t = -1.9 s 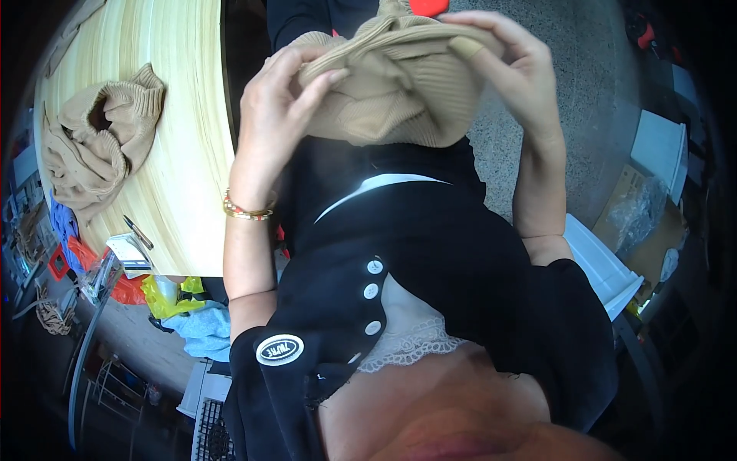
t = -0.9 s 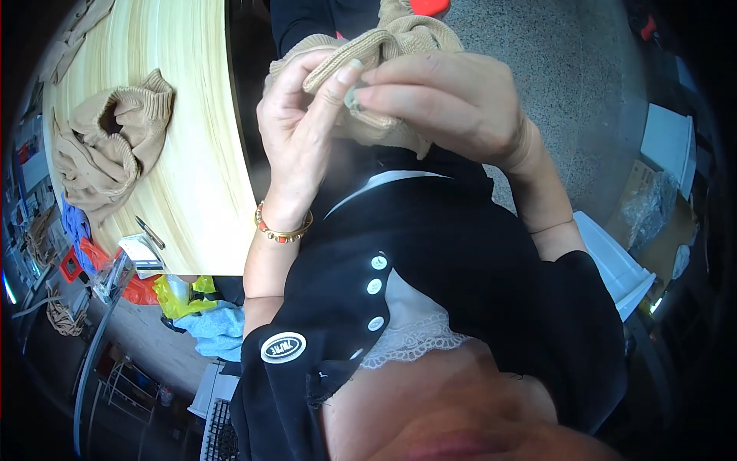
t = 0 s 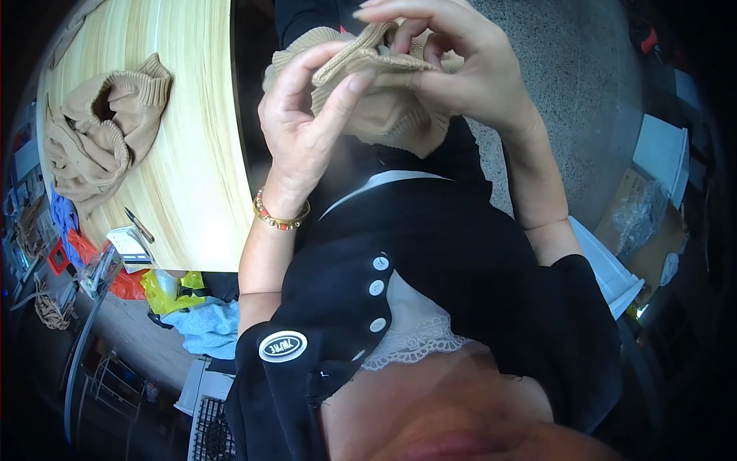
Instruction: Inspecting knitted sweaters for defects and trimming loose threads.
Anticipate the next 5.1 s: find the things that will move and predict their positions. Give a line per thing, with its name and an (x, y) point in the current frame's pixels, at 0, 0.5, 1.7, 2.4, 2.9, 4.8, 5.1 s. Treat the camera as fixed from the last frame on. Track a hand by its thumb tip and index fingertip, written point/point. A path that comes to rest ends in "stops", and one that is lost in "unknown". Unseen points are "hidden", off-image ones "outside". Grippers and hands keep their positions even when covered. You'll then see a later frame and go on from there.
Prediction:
tan knitted cardigan with buttons: (374, 92) (371, 89) (373, 84) (379, 76) (399, 65) hidden outside
left hand: (361, 79)/(347, 46) (369, 89)/(355, 60) (353, 91)/(354, 69) (346, 117)/(339, 94) (306, 111)/(310, 99) (150, 165)/(121, 167) (147, 150)/(126, 145)
right hand: (395, 75)/(369, 10) (385, 83)/(387, 49) (409, 73)/(390, 61) (429, 92)/(411, 74) (438, 40)/(432, 36) unknown

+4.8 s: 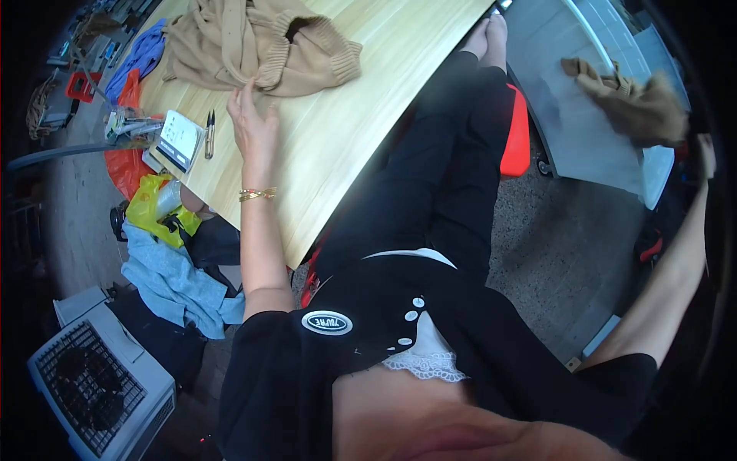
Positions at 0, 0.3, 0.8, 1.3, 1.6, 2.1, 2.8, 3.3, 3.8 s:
tan knitted cardigan with buttons: (636, 104) (591, 125) (545, 167) stops
tan knitted cardigan with buttons: (256, 46) (256, 46) (256, 35) (334, 25) (366, 79) (348, 82) (361, 70) (437, 61) (522, 216)
left hand: (270, 105)/(251, 80) (279, 93)/(268, 71) (265, 79)/(254, 76) outside (408, 50)/(408, 22) (350, 148)/(357, 131) (266, 100)/(264, 85) (213, 57)/(222, 38) (485, 205)/(515, 171)
right hand: (690, 140)/(697, 138) (574, 147)/(579, 141) (481, 242)/(479, 246) (536, 123)/(544, 99) (460, 60)/(450, 22) (453, 129)/(446, 100) (426, 153)/(428, 122) (596, 185)/(590, 172) (668, 263)/(671, 247)

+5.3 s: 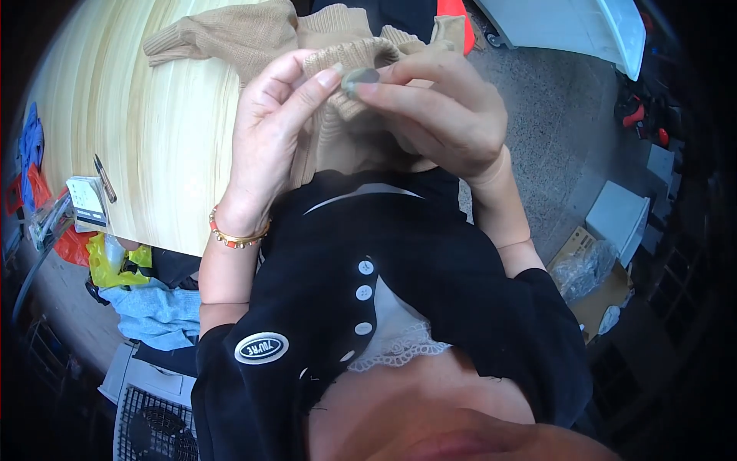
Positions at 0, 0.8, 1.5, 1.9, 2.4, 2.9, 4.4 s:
tan knitted cardigan with buttons: (334, 98) (330, 85) (331, 92) (331, 91) (335, 88) (342, 84) (384, 96)
left hand: (331, 75)/(346, 56) (334, 112)/(334, 59) (333, 107)/(328, 69) (339, 126)/(342, 82) (342, 130)/(352, 94) (330, 108)/(349, 84) (292, 52)/(307, 45)
right hand: (383, 100)/(376, 86) (374, 108)/(362, 93) (364, 93)/(339, 80) (361, 118)/(345, 69) (374, 116)/(370, 94) (387, 116)/(378, 91) (507, 80)/(507, 62)

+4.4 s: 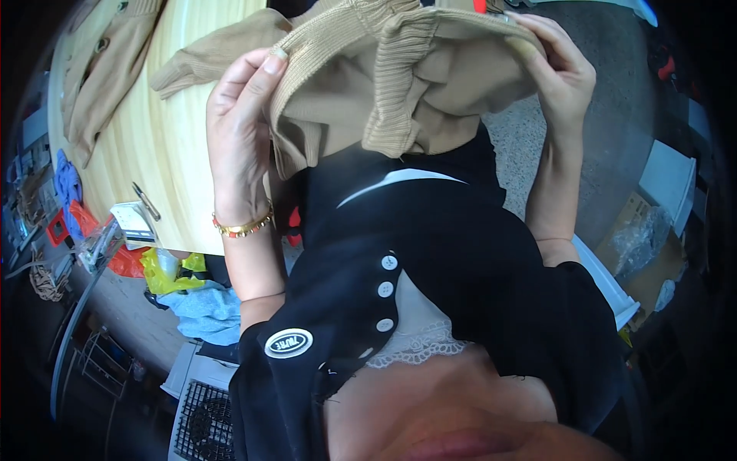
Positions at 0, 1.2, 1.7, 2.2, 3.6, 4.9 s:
tan knitted cardigan with buttons: (380, 81) (349, 74) (334, 79) (331, 89) (357, 77) (369, 83)
left hand: (273, 62)/(288, 50) (383, 103)/(354, 64) (362, 101)/(344, 67) (365, 112)/(357, 77) (344, 82)/(342, 78) (353, 90)/(352, 80)
right hand: (514, 36)/(508, 16) (396, 98)/(377, 77) (377, 85)/(357, 70) (381, 101)/(351, 50) (419, 83)/(416, 54) (444, 140)/(429, 136)

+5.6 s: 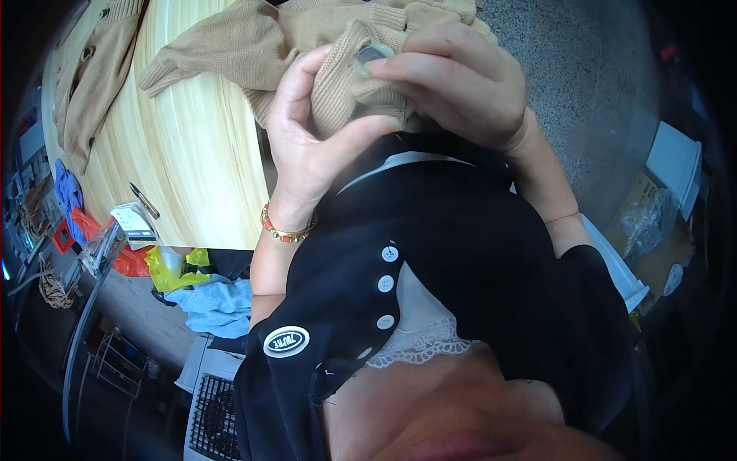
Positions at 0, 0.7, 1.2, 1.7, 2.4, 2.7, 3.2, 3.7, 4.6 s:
tan knitted cardigan with buttons: (346, 63) (325, 66) (329, 59) (334, 60) (347, 60) (365, 63) (367, 66) (366, 47) (323, 63)
left hand: (380, 107)/(346, 46) (361, 110)/(332, 65) (358, 97)/(337, 65) (344, 79)/(331, 65) (326, 72)/(312, 57) (305, 107)/(308, 101) (302, 102)/(300, 77) (340, 63)/(325, 38) (357, 96)/(319, 59)
right hand: (397, 86)/(384, 70) (376, 101)/(328, 29) (374, 84)/(363, 55) (388, 74)/(373, 51) (451, 59)/(443, 38) (485, 22)/(486, 11) (485, 31)/(488, 11) (438, 122)/(420, 116) (372, 93)/(338, 69)

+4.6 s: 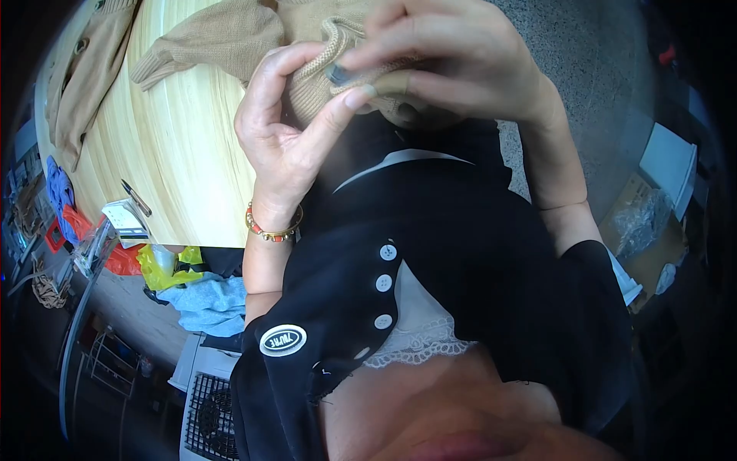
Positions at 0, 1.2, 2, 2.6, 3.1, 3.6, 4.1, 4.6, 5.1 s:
tan knitted cardigan with buttons: (328, 55) (337, 55) (359, 58) (373, 59) (370, 48) (350, 44) (332, 53) (317, 53) (317, 61)
left hand: (361, 92)/(323, 51) (337, 76)/(325, 63) (325, 56)/(302, 42) (286, 102)/(285, 88) (362, 73)/(350, 49) (352, 82)/(354, 47) (377, 96)/(341, 49) (345, 82)/(318, 47) (354, 94)/(334, 55)
right hand: (380, 88)/(349, 62) (383, 67)/(370, 37) (448, 56)/(440, 32) outside (422, 148)/(401, 138) (438, 116)/(402, 92) (393, 89)/(370, 70) (362, 58)/(347, 47) (381, 83)/(318, 39)

